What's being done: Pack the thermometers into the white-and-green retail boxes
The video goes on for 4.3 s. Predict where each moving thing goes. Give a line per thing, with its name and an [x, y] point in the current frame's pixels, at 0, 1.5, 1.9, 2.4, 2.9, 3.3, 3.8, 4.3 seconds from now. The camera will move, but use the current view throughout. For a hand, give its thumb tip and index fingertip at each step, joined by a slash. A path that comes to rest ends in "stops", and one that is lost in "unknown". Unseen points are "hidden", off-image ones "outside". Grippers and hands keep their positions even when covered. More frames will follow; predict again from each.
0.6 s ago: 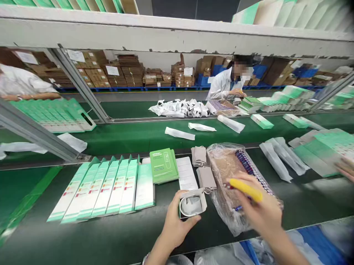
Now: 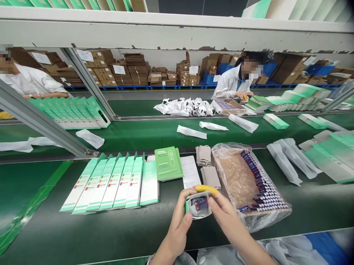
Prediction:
white-and-green retail box: [199, 205] [200, 210] [199, 207] [199, 208] [199, 210] [198, 214] [206, 124] [202, 123]
left hand: [187, 211]/[196, 195] [199, 223]/[201, 216] [198, 219]/[197, 215] [198, 216]/[197, 214] [196, 216]/[198, 219] [195, 226]/[197, 219] [144, 216]/[150, 213] [75, 209]/[71, 201]
right hand: [206, 197]/[198, 187] [210, 215]/[203, 209] [209, 213]/[203, 204] [209, 213]/[203, 208] [209, 214]/[202, 205] [205, 219]/[198, 207] [212, 124]/[214, 124] [204, 122]/[203, 120]

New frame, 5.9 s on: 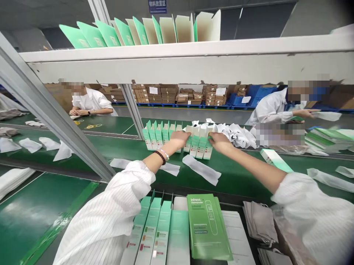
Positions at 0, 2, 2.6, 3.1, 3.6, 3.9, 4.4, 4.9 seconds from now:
row of six open retail boxes: [194, 142] [191, 141] [194, 142] [102, 248] stops
green instruction manual: [207, 225] [207, 225] [207, 225] [207, 225] [208, 230] [212, 259] outside outside
white paper leaflet: [238, 237] [238, 237] [238, 237] [238, 237] [238, 237] [238, 237] [234, 240] outside
left hand: [190, 141]/[188, 137] [148, 159]/[147, 147] [173, 147]/[169, 137] [47, 262]/[50, 232] unknown
right hand: [208, 141]/[210, 139] [217, 144]/[218, 142] [216, 149]/[216, 137] [167, 251]/[160, 225] outside outside outside unknown

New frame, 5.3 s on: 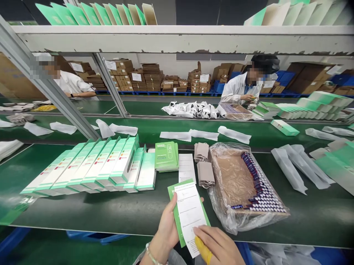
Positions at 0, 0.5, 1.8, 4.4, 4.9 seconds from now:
green instruction manual: [178, 212] [189, 230] [196, 215] hidden [222, 221]
white paper leaflet: [191, 216] [204, 230] [187, 222] hidden [207, 242]
grey cloth pouch: [205, 173] [205, 173] [205, 174] hidden [208, 221]
thermometer in white sleeve: hidden hidden hidden [236, 217] [244, 196]
left hand: [179, 192]/[198, 194] [199, 214]/[199, 206] [182, 202]/[182, 202] [232, 246]/[236, 234] [205, 213]/[203, 204]
right hand: [202, 245]/[191, 231] [210, 214]/[207, 194] [208, 170]/[211, 168] [234, 189]/[231, 186] [252, 187]/[255, 168]

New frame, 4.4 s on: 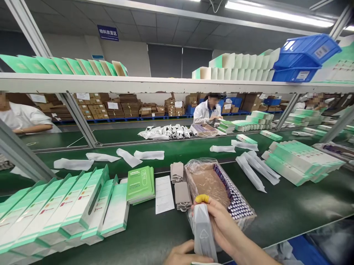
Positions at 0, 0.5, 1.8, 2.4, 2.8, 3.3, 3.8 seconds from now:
green instruction manual: hidden [200, 245] [184, 224] [189, 230] [177, 236] [192, 233] [193, 231]
thermometer in white sleeve: [204, 232] [211, 208] [179, 251] [181, 252] [183, 244] [201, 243] [202, 245]
left hand: outside/[212, 256] [182, 241]/[181, 232] [166, 228]/[175, 215] [169, 231]/[174, 216] [174, 252]/[170, 216] outside/[179, 233] [174, 262]/outside
right hand: [199, 203]/[199, 201] [214, 196]/[216, 179] [182, 239]/[180, 220] [182, 235]/[180, 219] [185, 235]/[183, 221] [196, 216]/[195, 211] [199, 211]/[196, 207]

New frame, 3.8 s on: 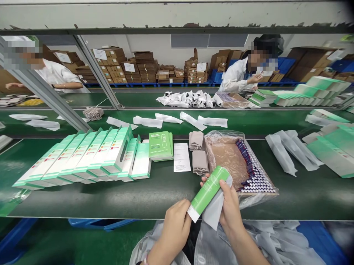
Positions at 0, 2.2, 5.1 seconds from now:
green instruction manual: [209, 191] [221, 195] hidden
thermometer in white sleeve: [217, 204] [238, 190] [181, 185]
white-and-green retail box: hidden [142, 184] [181, 184]
left hand: [190, 209]/[195, 219] [141, 188]/[139, 169] [188, 188]/[180, 178]
right hand: [219, 178]/[215, 174] [228, 183]/[222, 173] [229, 187]/[228, 191]

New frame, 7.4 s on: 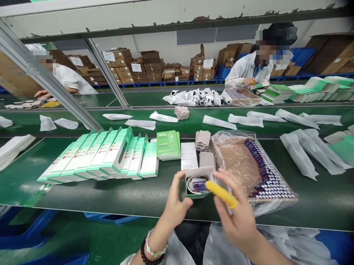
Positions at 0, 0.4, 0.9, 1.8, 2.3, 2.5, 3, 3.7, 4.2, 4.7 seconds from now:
white-and-green retail box: [198, 184] [198, 182] [203, 184] [202, 181] [235, 96] [223, 105] [228, 108] stops
green instruction manual: [168, 144] [168, 144] [168, 144] [168, 144] [168, 144] [168, 144] [166, 144] [168, 197] [164, 197] [162, 196]
white paper leaflet: [189, 155] [189, 155] [189, 155] [189, 155] [189, 155] [189, 155] [189, 155] [188, 154] [188, 155] [191, 198]
left hand: [191, 193]/[190, 171] [195, 182]/[196, 172] [200, 197]/[198, 192] [196, 194]/[199, 193] unknown
right hand: [217, 193]/[210, 177] [207, 177]/[204, 168] [206, 194]/[202, 178] [204, 196]/[197, 184] [239, 101]/[242, 102] [229, 100]/[231, 102] [169, 157]/[164, 150] [183, 176]/[183, 165] [183, 184]/[185, 168] [190, 227]/[190, 211]

